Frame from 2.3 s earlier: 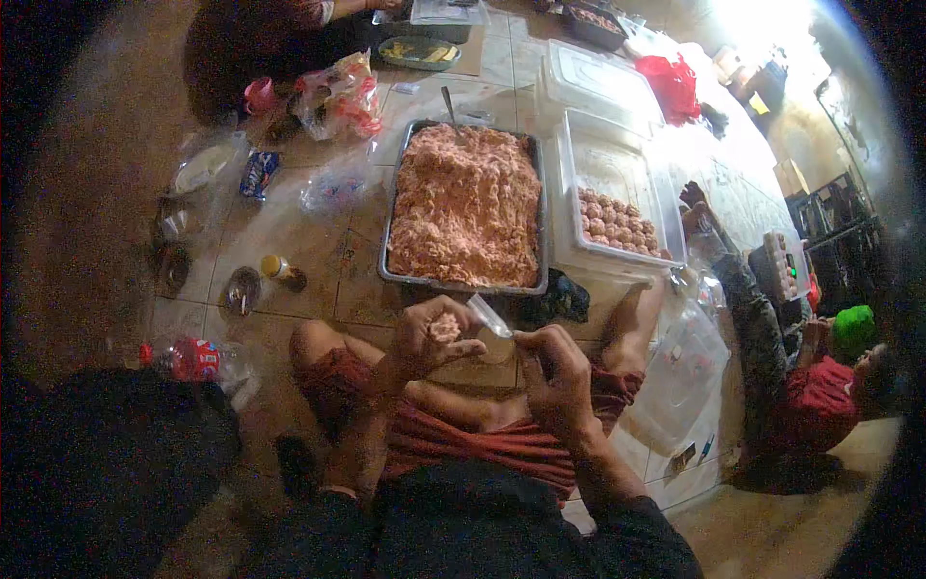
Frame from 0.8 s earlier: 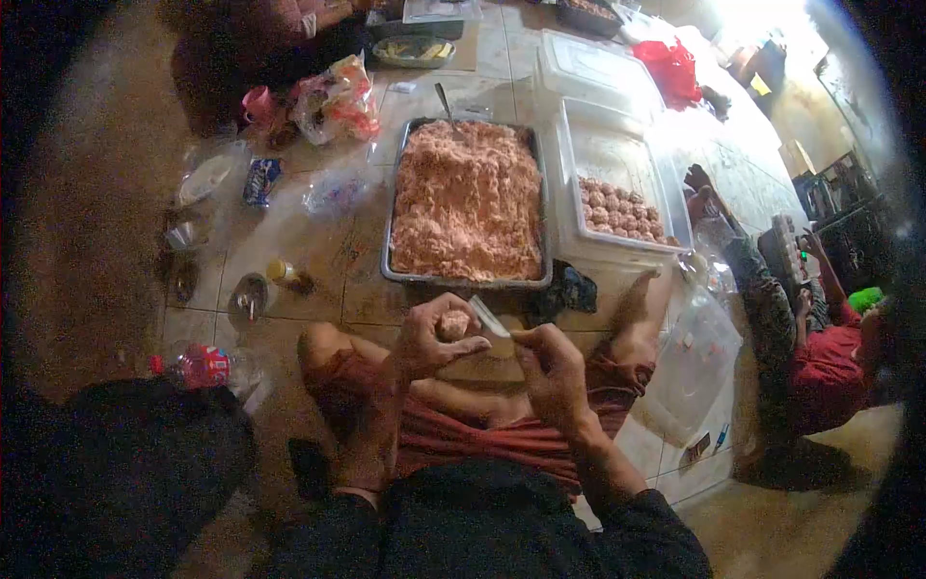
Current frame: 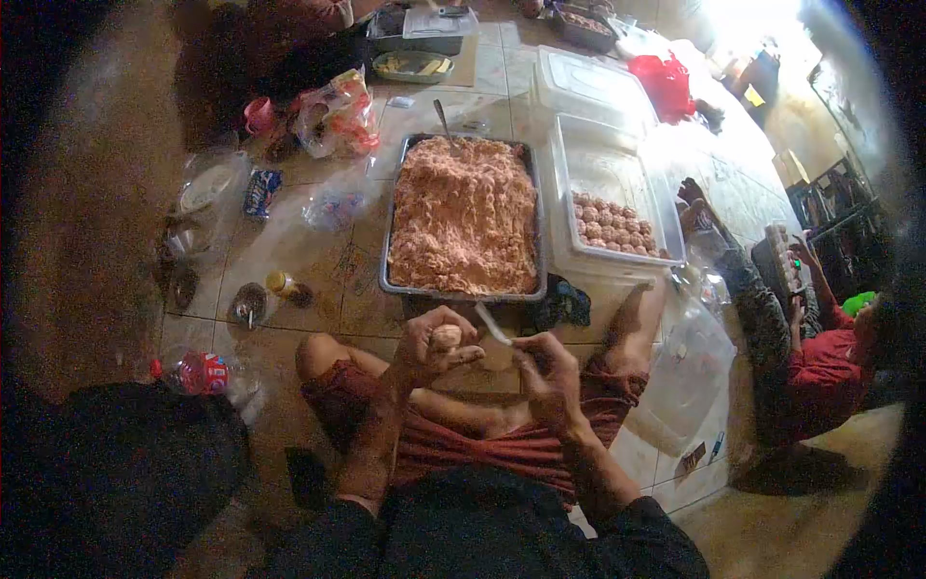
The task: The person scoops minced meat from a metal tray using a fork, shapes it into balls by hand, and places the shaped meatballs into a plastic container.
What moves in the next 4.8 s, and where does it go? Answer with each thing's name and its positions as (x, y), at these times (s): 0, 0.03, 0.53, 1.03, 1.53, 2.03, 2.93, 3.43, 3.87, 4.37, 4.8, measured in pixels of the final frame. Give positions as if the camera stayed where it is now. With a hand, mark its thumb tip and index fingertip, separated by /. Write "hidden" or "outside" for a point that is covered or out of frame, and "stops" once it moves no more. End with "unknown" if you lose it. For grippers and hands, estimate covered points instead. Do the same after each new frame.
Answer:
metal fork: (498, 331) (502, 329) (494, 314) (486, 249) (488, 264) (488, 264) (498, 247) (519, 263) (523, 251) (529, 234) (529, 251)
meatball in a thin wrapper: (447, 337) (442, 338) (444, 331) (568, 252) (648, 199) (634, 212) (642, 213) stops
left hand: (478, 347)/(467, 334) (476, 348)/(466, 337) (473, 341)/(456, 323) (488, 311)/(487, 275) (424, 346)/(429, 349) (410, 366)/(419, 334) (495, 368)/(495, 352) (497, 357)/(495, 347) (490, 360)/(488, 341) (501, 351)/(497, 331) (483, 345)/(475, 331)
right hand: (514, 352)/(512, 346) (520, 349)/(518, 343) (513, 340)/(511, 326) (522, 297)/(526, 276) (645, 192)/(646, 188) (634, 223)/(632, 207) (536, 269)/(536, 259) (534, 273)/(539, 262) (515, 223)/(508, 207) (550, 250)/(541, 240) (555, 251)/(543, 245)

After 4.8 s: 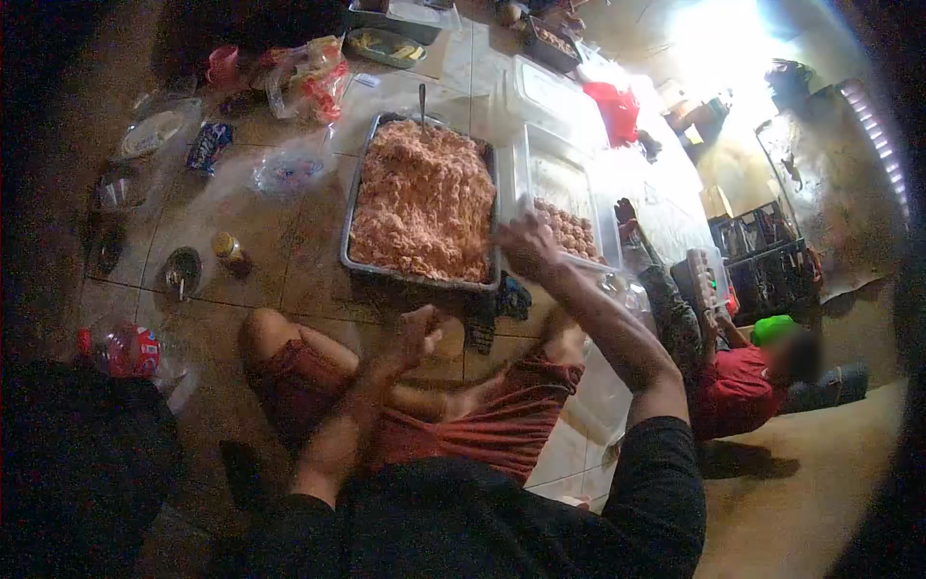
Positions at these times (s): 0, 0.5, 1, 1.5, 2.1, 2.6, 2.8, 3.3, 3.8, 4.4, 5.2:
metal fork: (489, 243) (494, 247) (501, 263) (517, 265) (457, 310) (461, 325) (450, 321) (477, 298) (505, 275) (461, 306) (450, 325)
meatball in a thin wrapper: (447, 340) (444, 335) (435, 316) (472, 301) (440, 294) (415, 305) (413, 319) (410, 344) (427, 334) (426, 326) (420, 332)
left hand: (438, 330)/(430, 316) (438, 317)/(427, 315) (419, 293)/(427, 301) (420, 262)/(477, 273) (392, 253)/(452, 252) (374, 268)/(433, 268) (370, 278)/(426, 285) (391, 303)/(429, 322) (400, 283)/(455, 311) (393, 276)/(458, 302) (378, 289)/(434, 300)
right hand: (513, 247)/(501, 240) (513, 244)/(509, 241) (508, 268)/(506, 256) (531, 279)/(531, 269) (483, 329)/(479, 319) (489, 340)/(480, 327) (485, 335)/(470, 319) (448, 281)/(438, 258) (533, 280)/(526, 274) (494, 314)/(487, 309) (478, 340)/(470, 324)

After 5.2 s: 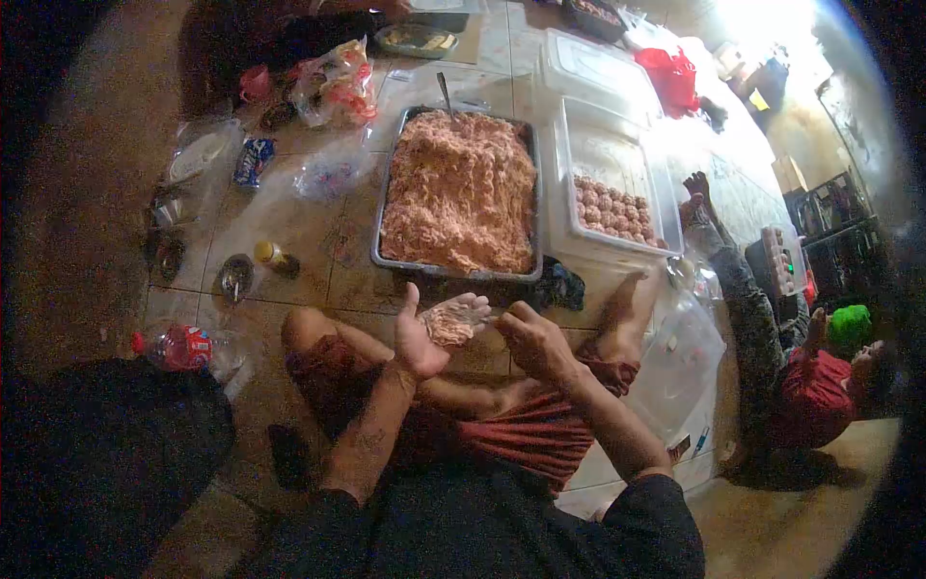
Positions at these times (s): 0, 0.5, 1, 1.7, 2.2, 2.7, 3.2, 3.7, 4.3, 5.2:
metal fork: (480, 320) (493, 251) (478, 287) (467, 318) (485, 300) (504, 280) (485, 320) (470, 333) (478, 347) (497, 338)
meatball in a thin wrapper: (449, 327) (444, 327) (434, 319) (425, 310) (459, 328) (449, 309) (451, 304) (456, 314) (443, 306) (427, 307)
left hand: (405, 285)/(464, 294) (410, 292)/(453, 306) (397, 281)/(456, 288) (383, 276)/(438, 272) (434, 274)/(456, 272) (471, 315)/(475, 297) (484, 313)/(460, 299) (484, 332)/(471, 302) (465, 319)/(455, 300) (452, 313)/(442, 301)
right hand: (508, 336)/(498, 319) (517, 274)/(516, 265) (515, 303)/(509, 290) (493, 342)/(487, 323) (481, 320)/(477, 315) (509, 307)/(506, 297) (507, 332)/(501, 318) (486, 357)/(478, 341) (484, 360)/(476, 349) (502, 359)/(496, 351)

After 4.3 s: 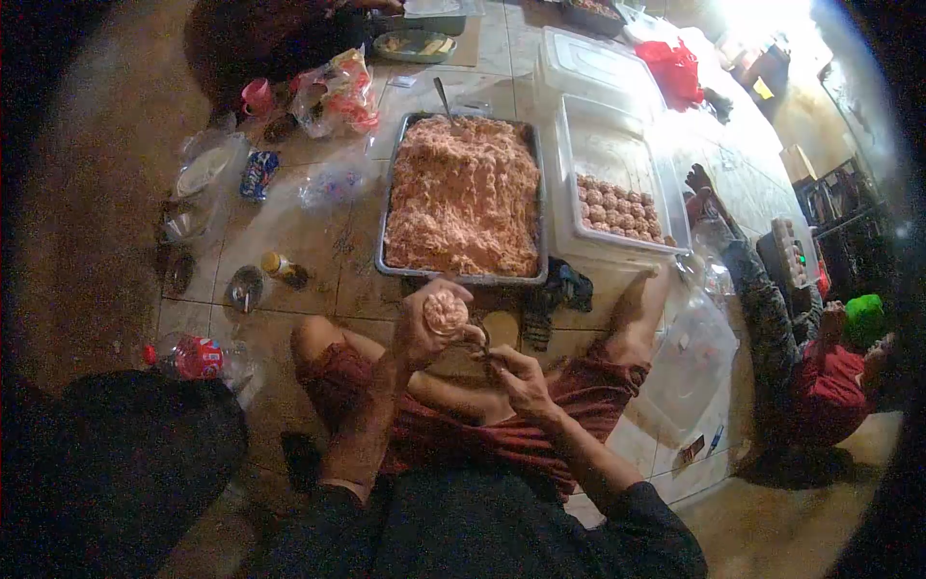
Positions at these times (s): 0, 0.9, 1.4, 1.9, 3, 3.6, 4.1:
metal fork: (483, 352) (502, 343) (483, 343) (477, 327) (475, 336) (491, 320) (491, 321)
left hand: (467, 325)/(458, 306) (456, 320)/(446, 307) (478, 337)/(457, 309) (474, 330)/(464, 319) (482, 338)/(466, 325) (477, 336)/(461, 323) (475, 335)/(464, 317)
right hand: (490, 365)/(482, 354) (508, 364)/(502, 356) (496, 360)/(496, 347) (511, 346)/(506, 338) (517, 349)/(515, 341) (512, 343)/(516, 338) (516, 342)/(517, 338)

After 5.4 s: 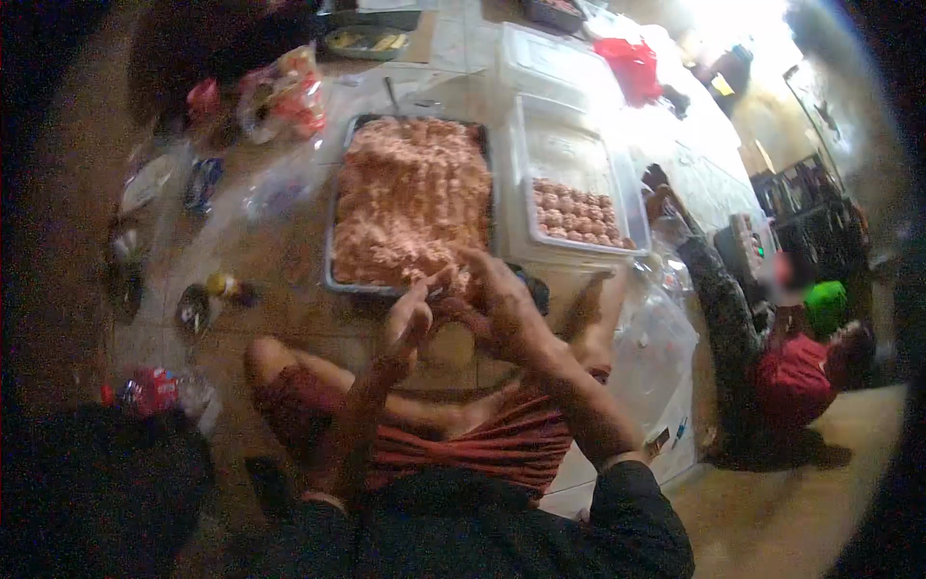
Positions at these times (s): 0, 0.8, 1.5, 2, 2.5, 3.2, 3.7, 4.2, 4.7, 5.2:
meatball in a thin wrapper: (447, 284) (614, 227) (626, 233) stops
dark blue cloth: (534, 289) (534, 289) (534, 289) (534, 289) (534, 289) (534, 289) (525, 314) (501, 342) stops
left hand: (422, 312)/(449, 269) (388, 337)/(390, 352) (388, 352)/(381, 352) (401, 351)/(386, 360) (402, 349)/(394, 360) (366, 321)/(421, 328) (329, 290)/(428, 280) (312, 317)/(411, 297) (285, 342)/(371, 319) (296, 335)/(384, 314)
right hand: (463, 293)/(466, 259) (622, 225)/(622, 223) (622, 265)/(626, 268) (534, 292)/(554, 248) (531, 307)/(543, 260) (531, 302)/(545, 279) (539, 314)/(539, 309) (507, 272)/(514, 275) (518, 283)/(521, 271) (514, 339)/(515, 324)

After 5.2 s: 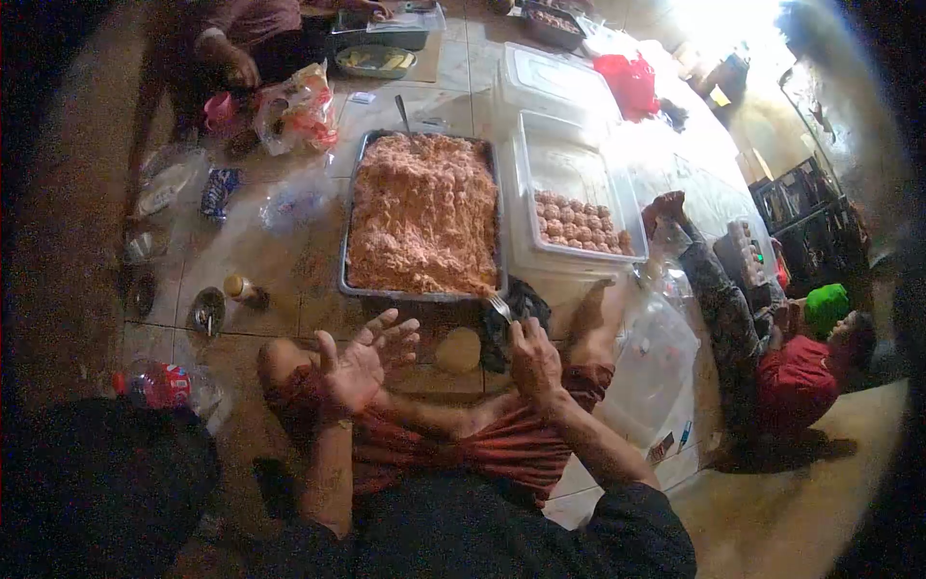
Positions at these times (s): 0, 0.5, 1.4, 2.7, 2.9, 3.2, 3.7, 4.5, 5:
metal fork: (503, 308) (518, 290) (503, 310) (433, 337) (439, 332) (500, 284) (520, 333) hidden hidden
left hand: (315, 328)/(397, 312) (333, 310)/(429, 295) (326, 313)/(424, 299) (362, 367)/(430, 298) (350, 359)/(438, 313) (353, 365)/(447, 329) (459, 349)/(454, 351) (466, 361)/(472, 352) (471, 357)/(474, 340)
right hand: (519, 341)/(519, 327) (534, 311)/(536, 304) (518, 326)/(521, 320) (461, 351)/(457, 343) (467, 348)/(465, 335) (506, 302)/(511, 303) (530, 352)/(534, 350) (482, 276)/(467, 254) (458, 280)/(455, 275)

